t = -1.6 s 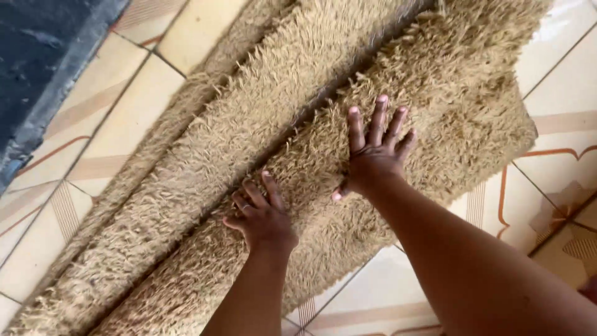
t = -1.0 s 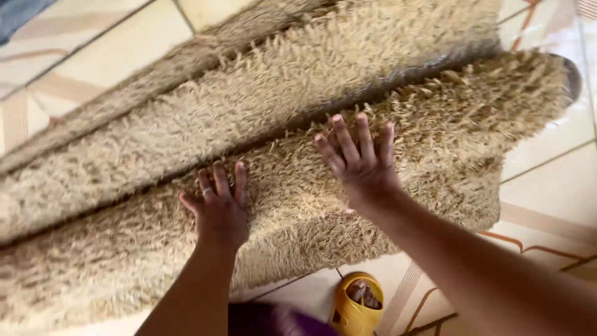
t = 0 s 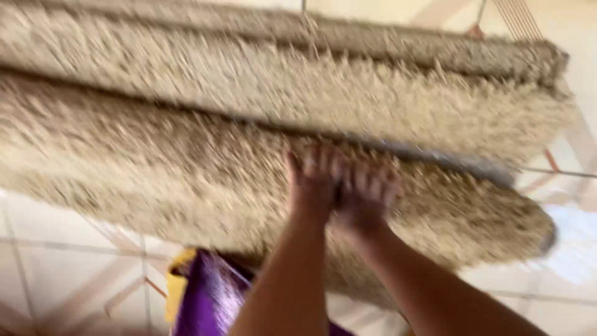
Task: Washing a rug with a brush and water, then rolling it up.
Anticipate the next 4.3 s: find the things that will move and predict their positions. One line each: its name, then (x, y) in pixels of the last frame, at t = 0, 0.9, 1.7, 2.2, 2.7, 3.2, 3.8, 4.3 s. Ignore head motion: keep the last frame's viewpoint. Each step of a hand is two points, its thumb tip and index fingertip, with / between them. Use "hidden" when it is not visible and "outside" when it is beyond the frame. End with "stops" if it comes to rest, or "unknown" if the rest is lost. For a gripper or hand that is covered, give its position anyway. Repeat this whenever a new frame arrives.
beige shaggy rug: (233, 131) (241, 163) (321, 181) (338, 159) (328, 166) (345, 168) (317, 169) (347, 171)
left hand: (334, 196)/(341, 153) (318, 201)/(328, 144) (359, 214)/(354, 222) (399, 167)/(367, 208) (403, 167)/(354, 221) (399, 163)/(361, 213) (403, 160)/(369, 194) (410, 162)/(374, 203)
right hand: (342, 220)/(343, 164) (318, 207)/(332, 150) (417, 242)/(413, 173) (440, 208)/(409, 133) (432, 228)/(411, 142) (415, 212)/(424, 172) (439, 215)/(430, 174) (440, 229)/(474, 188)

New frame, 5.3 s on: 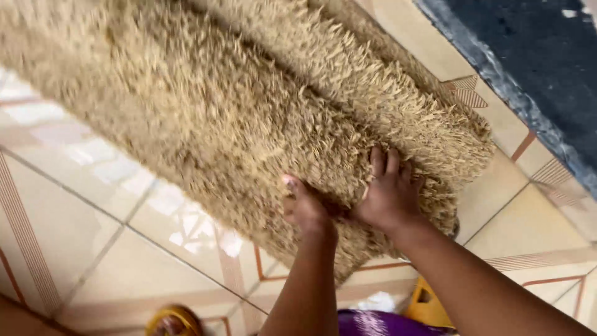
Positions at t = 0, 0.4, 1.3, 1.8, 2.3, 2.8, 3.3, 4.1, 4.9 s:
beige shaggy rug: (238, 98) (274, 128) (299, 146) (338, 168) (338, 167) (346, 180) (348, 185) (352, 186) (353, 167)
left hand: (288, 180)/(276, 201) (307, 183)/(295, 193) (326, 189)/(304, 204) (360, 201)/(334, 221) (359, 225)/(377, 252) (356, 238)/(369, 250) (344, 252)/(358, 245) (369, 253)/(386, 230) (403, 239)/(411, 236)
right hand: (352, 211)/(379, 144) (337, 205)/(374, 134) (344, 206)/(379, 140) (417, 188)/(437, 192) (426, 187)/(425, 186) (423, 187)/(417, 184) (434, 200)/(410, 217) (368, 204)/(397, 162) (400, 170)/(394, 159)

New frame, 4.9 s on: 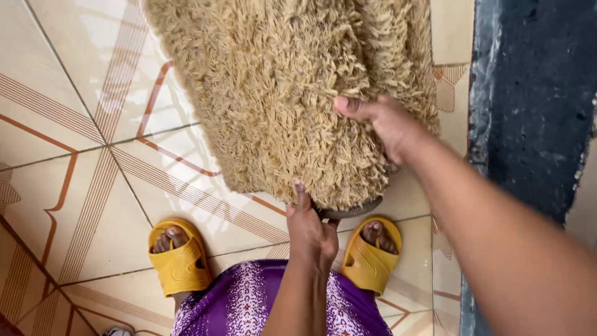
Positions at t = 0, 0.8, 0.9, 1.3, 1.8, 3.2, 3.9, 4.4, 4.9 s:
beige shaggy rug: (298, 84) (307, 62) (317, 57) (288, 42) (291, 28) outside outside outside outside
left hand: (293, 182)/(305, 193) (336, 179)/(326, 201) (357, 176)/(339, 198) (371, 105)/(284, 132) (381, 109)/(289, 128) outside outside outside outside
right hand: (337, 111)/(343, 112) (263, 89)/(277, 66) (283, 76)/(285, 60) (274, 72)/(268, 61) outside outside outside outside outside

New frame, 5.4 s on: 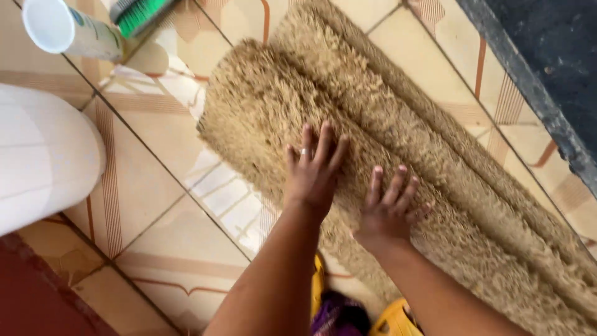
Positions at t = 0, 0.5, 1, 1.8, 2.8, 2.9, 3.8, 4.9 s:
beige shaggy rug: (401, 191) (421, 194) (394, 163) (347, 135) (368, 137) (375, 129) (371, 132) (358, 132)
left hand: (312, 177)/(347, 131) (324, 186)/(347, 135) (294, 128)/(298, 77) (277, 77)/(249, 31) (261, 26)/(226, 52) (270, 15)/(234, 41) (329, 129)/(294, 165) (339, 118)/(290, 156)
right hand: (353, 232)/(381, 166) (369, 202)/(382, 153) (308, 190)/(354, 126) (263, 157)/(299, 97) (276, 140)/(315, 67) (281, 132)/(325, 54) (290, 127)/(333, 51) (380, 45)/(397, 39)

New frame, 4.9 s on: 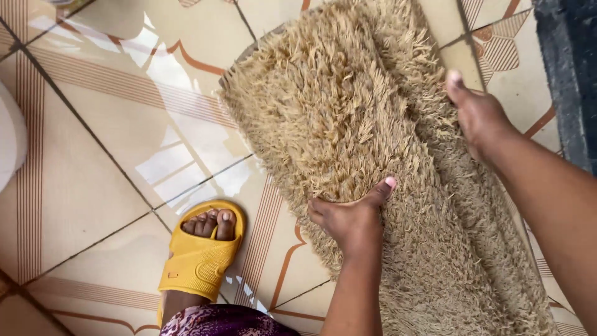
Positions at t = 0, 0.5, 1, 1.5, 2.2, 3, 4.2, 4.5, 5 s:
beige shaggy rug: (396, 187) (400, 186) (414, 195) (439, 206) (431, 230) (439, 256) outside (450, 328) (439, 292)
left hand: (392, 176)/(309, 200) (387, 179)/(308, 200) (389, 182)/(310, 200) (391, 190)/(319, 202) (379, 204)/(314, 204) (386, 199)/(356, 200) (302, 233)/(266, 227) (299, 211)/(270, 215) (294, 193)/(268, 204)
right hand: (439, 89)/(451, 84) (447, 118)/(456, 109) (463, 139)/(469, 151) (500, 179)/(512, 211) (427, 250)/(439, 255) (520, 335)/(533, 278) unknown

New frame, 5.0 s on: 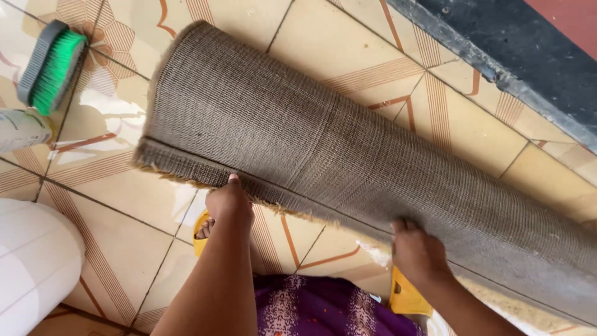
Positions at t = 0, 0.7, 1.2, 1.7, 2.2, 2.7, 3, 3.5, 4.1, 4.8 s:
beige shaggy rug: (387, 182) (384, 170) (406, 178) (438, 206) (508, 238) (513, 228) (495, 230) (467, 228) (451, 224) (476, 238)
left hand: (239, 170)/(234, 187) (290, 111)/(217, 155) (295, 115)/(230, 154) (344, 143)/(312, 124) (519, 262)/(519, 197) (513, 264)/(558, 206) (510, 261)/(549, 205) (531, 198)/(476, 174) (507, 189)/(457, 184) (513, 194)/(467, 176)
right hand: (396, 236)/(399, 224) (336, 195)/(363, 119) (345, 195)/(372, 123) (432, 242)/(475, 179) (552, 294)/outside (564, 256)/(583, 212) (539, 219)/(541, 194) (542, 201)/(539, 202) (524, 201)/(512, 196) (542, 226)/(550, 217)

